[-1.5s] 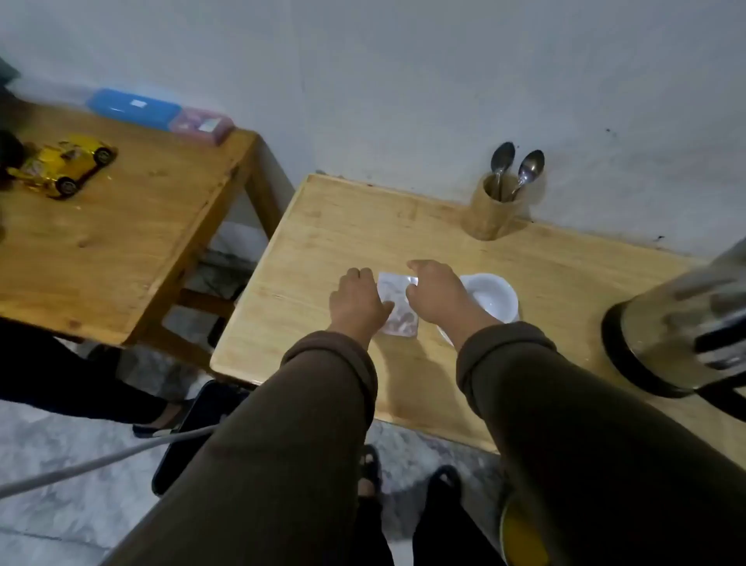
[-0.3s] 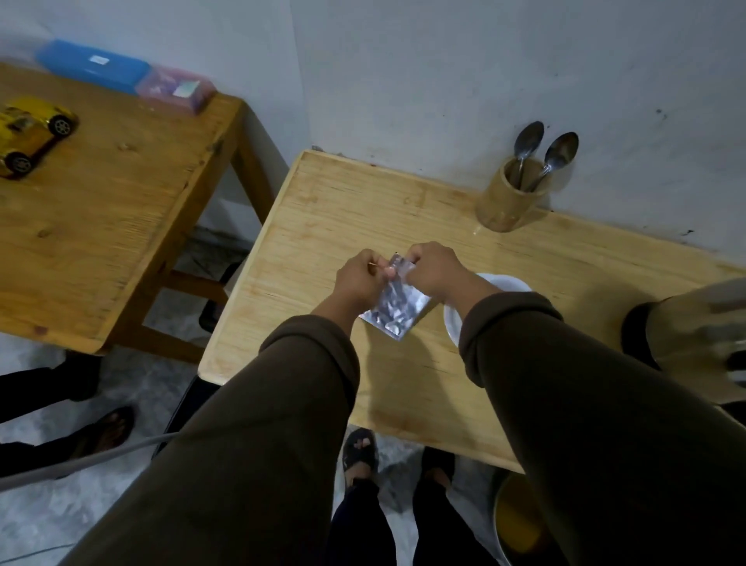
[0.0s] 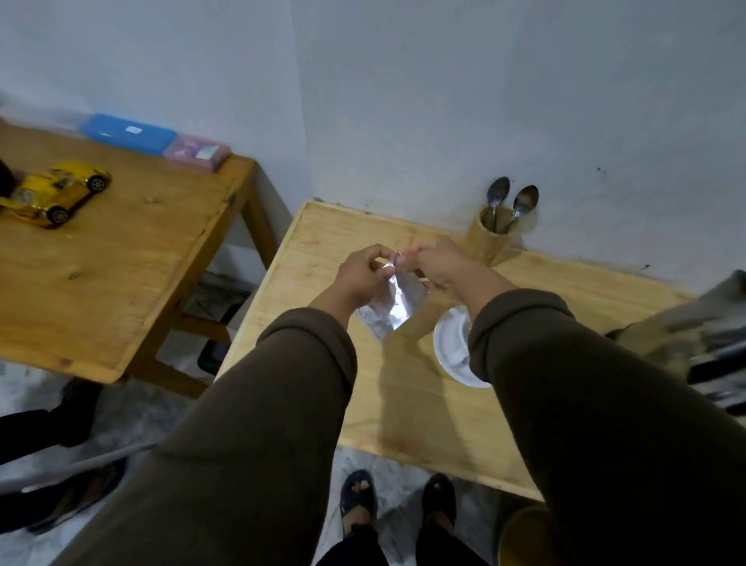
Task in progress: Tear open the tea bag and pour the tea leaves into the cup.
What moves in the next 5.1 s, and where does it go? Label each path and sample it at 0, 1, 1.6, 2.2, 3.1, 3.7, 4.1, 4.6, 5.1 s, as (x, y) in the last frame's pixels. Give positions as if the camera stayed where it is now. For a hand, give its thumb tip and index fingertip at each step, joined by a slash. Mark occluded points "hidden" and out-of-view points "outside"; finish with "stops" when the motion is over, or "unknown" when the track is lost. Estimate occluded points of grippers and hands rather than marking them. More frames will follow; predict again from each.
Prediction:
silver foil tea packet: (392, 302) (475, 256) (497, 254) (487, 253) (488, 274) (468, 299) (469, 329) (488, 334) (490, 351)
left hand: (393, 267)/(396, 262) (490, 196)/(491, 215) (509, 187)/(507, 210) (475, 203)/(494, 218) (502, 236)/(485, 258) (476, 251)/(474, 269) (485, 287)/(473, 299) (484, 309)/(468, 322) (489, 319)/(468, 326)
right hand: (399, 266)/(396, 258) (499, 211)/(510, 208) (529, 192)/(521, 194) (505, 205)/(502, 211) (517, 226)/(506, 226) (509, 276)/(508, 278) (518, 311)/(516, 312) (523, 323)/(519, 330) (541, 326)/(527, 338)

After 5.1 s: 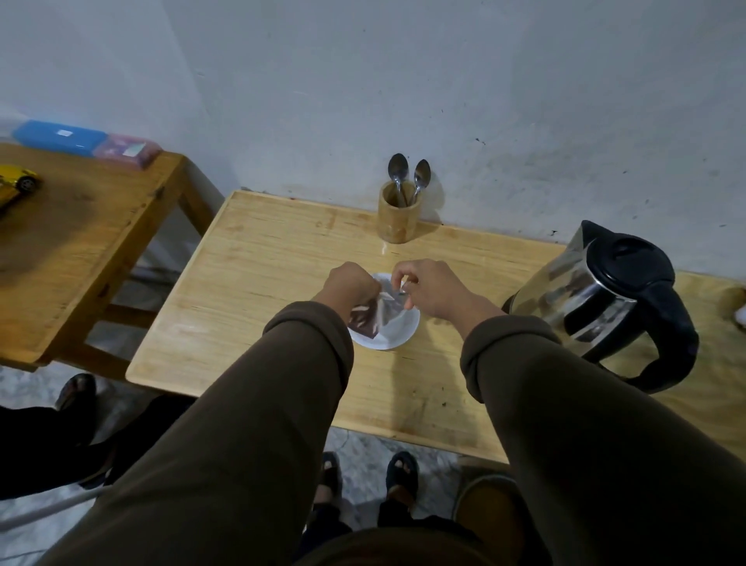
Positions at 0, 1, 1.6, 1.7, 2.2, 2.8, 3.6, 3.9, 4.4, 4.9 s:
silver foil tea packet: (374, 312) (382, 288) (380, 279) (382, 276) (385, 271) (387, 274) (387, 271) (387, 269) (383, 273) (380, 268)
left hand: (378, 284)/(363, 293) (361, 275)/(366, 279) (372, 286)/(371, 283) (372, 280)/(371, 280) (385, 278)/(368, 285) (391, 282)/(377, 280) (388, 277)/(370, 277) (380, 273)/(378, 268) (381, 276)/(375, 279) (379, 275)/(375, 260)
right hand: (416, 285)/(398, 295) (406, 295)/(407, 304) (404, 294)/(409, 294) (405, 293)/(410, 295) (414, 284)/(418, 288) (409, 286)/(414, 291) (387, 280)/(393, 285) (399, 278)/(403, 279) (398, 281)/(402, 286) (390, 279)/(396, 279)

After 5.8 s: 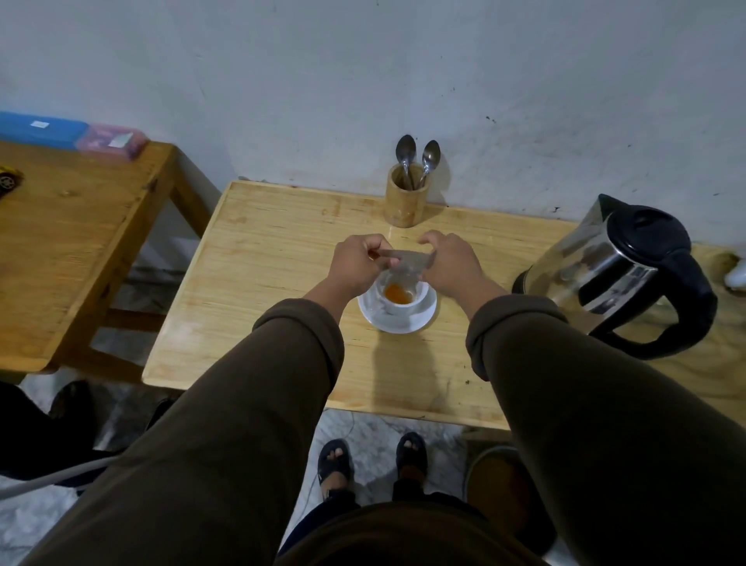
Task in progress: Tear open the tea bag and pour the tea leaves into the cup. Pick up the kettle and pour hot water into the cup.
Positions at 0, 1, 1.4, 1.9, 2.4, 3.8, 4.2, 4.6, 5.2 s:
silver foil tea packet: (404, 265) (379, 268) (317, 290) (314, 302) (313, 299) (314, 305) stops
steel electric kettle with black handle: (613, 272) (613, 272) (613, 272) (613, 272) (613, 272) (565, 263) (552, 254) (515, 266) (496, 268)
left hand: (394, 262)/(394, 262) (336, 265)/(347, 270) (299, 294)/(297, 294) (289, 308)/(285, 298) (323, 314)/(316, 308) (412, 325)/(362, 302) (411, 325)/(360, 300) (414, 325)/(363, 300) (411, 329)/(363, 298)
right hand: (424, 270)/(418, 241) (383, 281)/(385, 280) (332, 288)/(334, 287) (336, 309)/(333, 310) (369, 278)/(361, 274) (672, 315)/(673, 298) (672, 280)/(670, 261) (604, 248)/(605, 237) (552, 235)/(546, 219)

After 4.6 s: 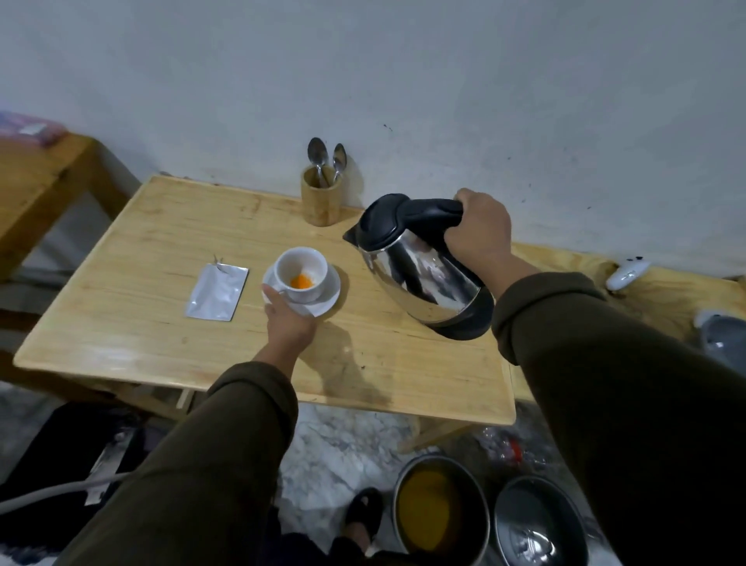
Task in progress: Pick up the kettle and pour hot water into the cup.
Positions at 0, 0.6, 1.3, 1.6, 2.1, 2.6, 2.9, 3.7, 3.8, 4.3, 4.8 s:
steel electric kettle with black handle: (422, 265) (401, 266) (400, 269) (399, 270) (399, 268) (397, 267) (397, 265) (398, 264) (403, 263) (462, 258) (485, 266)
left hand: (310, 308)/(262, 284) (306, 313)/(261, 283) (304, 313)/(262, 283) (305, 312)/(261, 284) (308, 311)/(261, 283) (306, 310)/(261, 283) (306, 311)/(261, 283) (312, 312)/(262, 286) (314, 310)/(265, 288) (319, 329)/(299, 317) (330, 332)/(291, 310)
right hand: (457, 228)/(456, 217) (414, 216)/(411, 204) (404, 212)/(400, 197) (401, 213)/(399, 197) (401, 209)/(398, 195) (396, 207)/(395, 193) (397, 203)/(394, 190) (433, 223)/(427, 214) (445, 229)/(440, 215) (515, 266)/(516, 248) (528, 301)/(535, 280)

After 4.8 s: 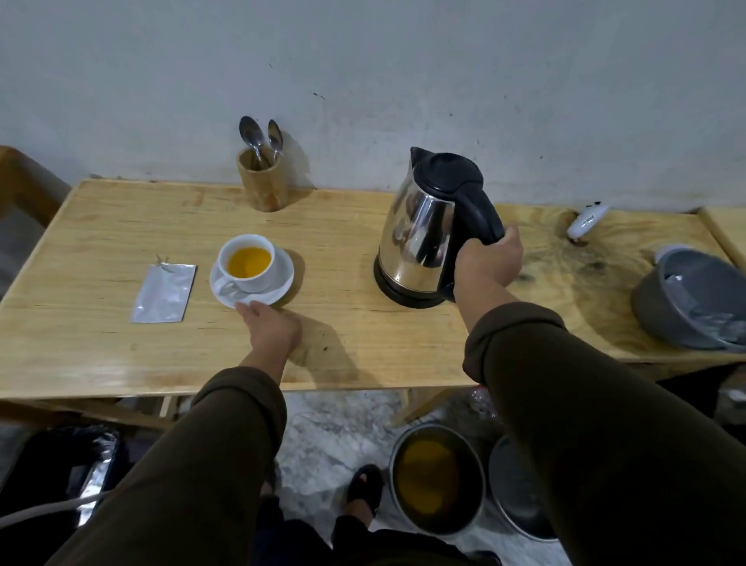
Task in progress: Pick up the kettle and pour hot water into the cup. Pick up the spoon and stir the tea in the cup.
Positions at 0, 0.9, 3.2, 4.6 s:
steel electric kettle with black handle: (429, 228) (414, 223) stops
metal spoon: (256, 147) (256, 147) (245, 140) (265, 211)
left hand: (286, 318)/(243, 301) (271, 308)/(242, 293) (218, 280)/(217, 278) (211, 277)/(220, 285)
right hand: (475, 258)/(479, 236) (454, 253)/(510, 272) (242, 152)/(227, 148) (250, 201)/(252, 223)

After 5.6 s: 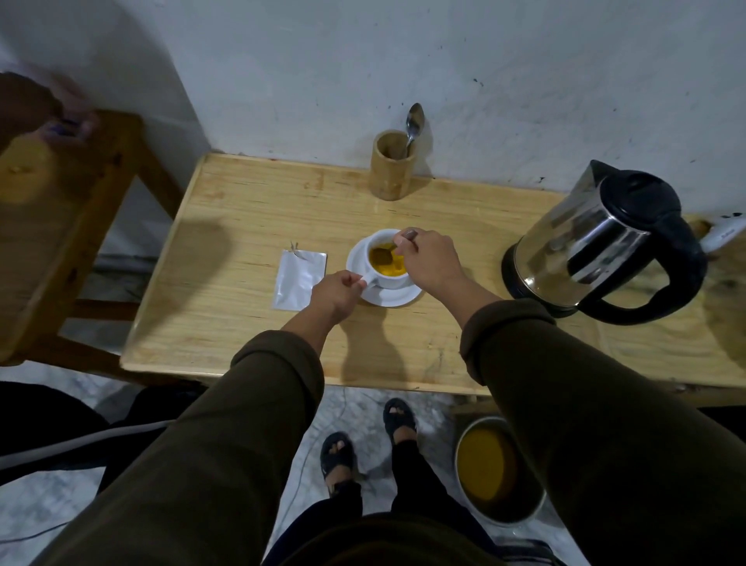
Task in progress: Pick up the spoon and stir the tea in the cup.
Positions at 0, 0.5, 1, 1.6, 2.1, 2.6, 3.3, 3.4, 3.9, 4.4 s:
right hand: (402, 233)/(396, 246) (413, 229)/(408, 236) (400, 226)/(401, 232) (395, 227)/(395, 238) (399, 227)/(393, 237) (405, 226)/(400, 236) (396, 231)/(391, 240) (395, 231)/(392, 243) (398, 229)/(392, 237) (404, 226)/(397, 235)

